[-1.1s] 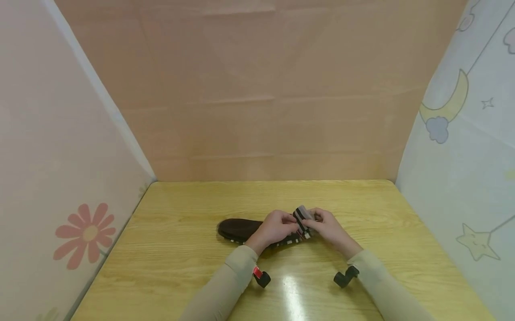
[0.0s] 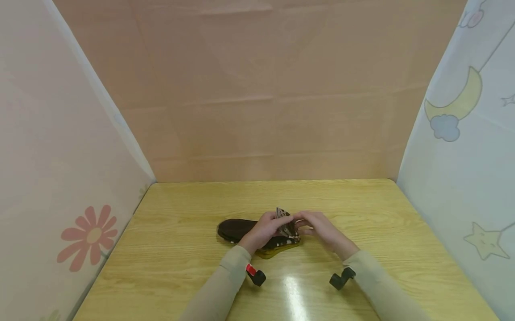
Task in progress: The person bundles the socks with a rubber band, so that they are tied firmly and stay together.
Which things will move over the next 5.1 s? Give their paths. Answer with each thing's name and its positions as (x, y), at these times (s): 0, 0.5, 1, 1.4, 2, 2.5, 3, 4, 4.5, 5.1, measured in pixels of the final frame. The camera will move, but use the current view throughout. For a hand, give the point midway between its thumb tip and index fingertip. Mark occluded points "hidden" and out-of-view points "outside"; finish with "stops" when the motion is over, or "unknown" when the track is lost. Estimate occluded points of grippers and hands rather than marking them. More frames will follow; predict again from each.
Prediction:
right hand: (300, 216) (295, 218) (297, 221) (293, 226) (301, 228) (306, 239) (305, 230) (299, 214) (305, 212) (305, 213)

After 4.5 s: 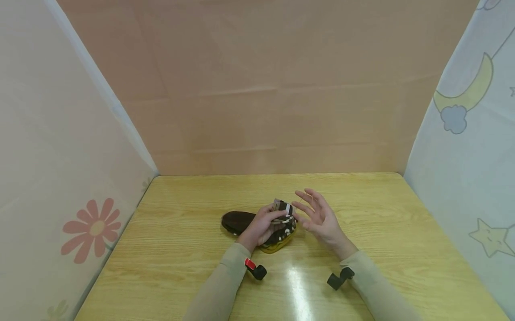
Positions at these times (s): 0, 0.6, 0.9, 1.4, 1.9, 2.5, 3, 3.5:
left hand: (292, 211) (295, 215) (297, 215) (293, 213) (296, 215) (301, 220) (308, 226) (300, 222)
right hand: (308, 207) (309, 208) (306, 211) (306, 215) (305, 215) (306, 215) (303, 219) (302, 224)

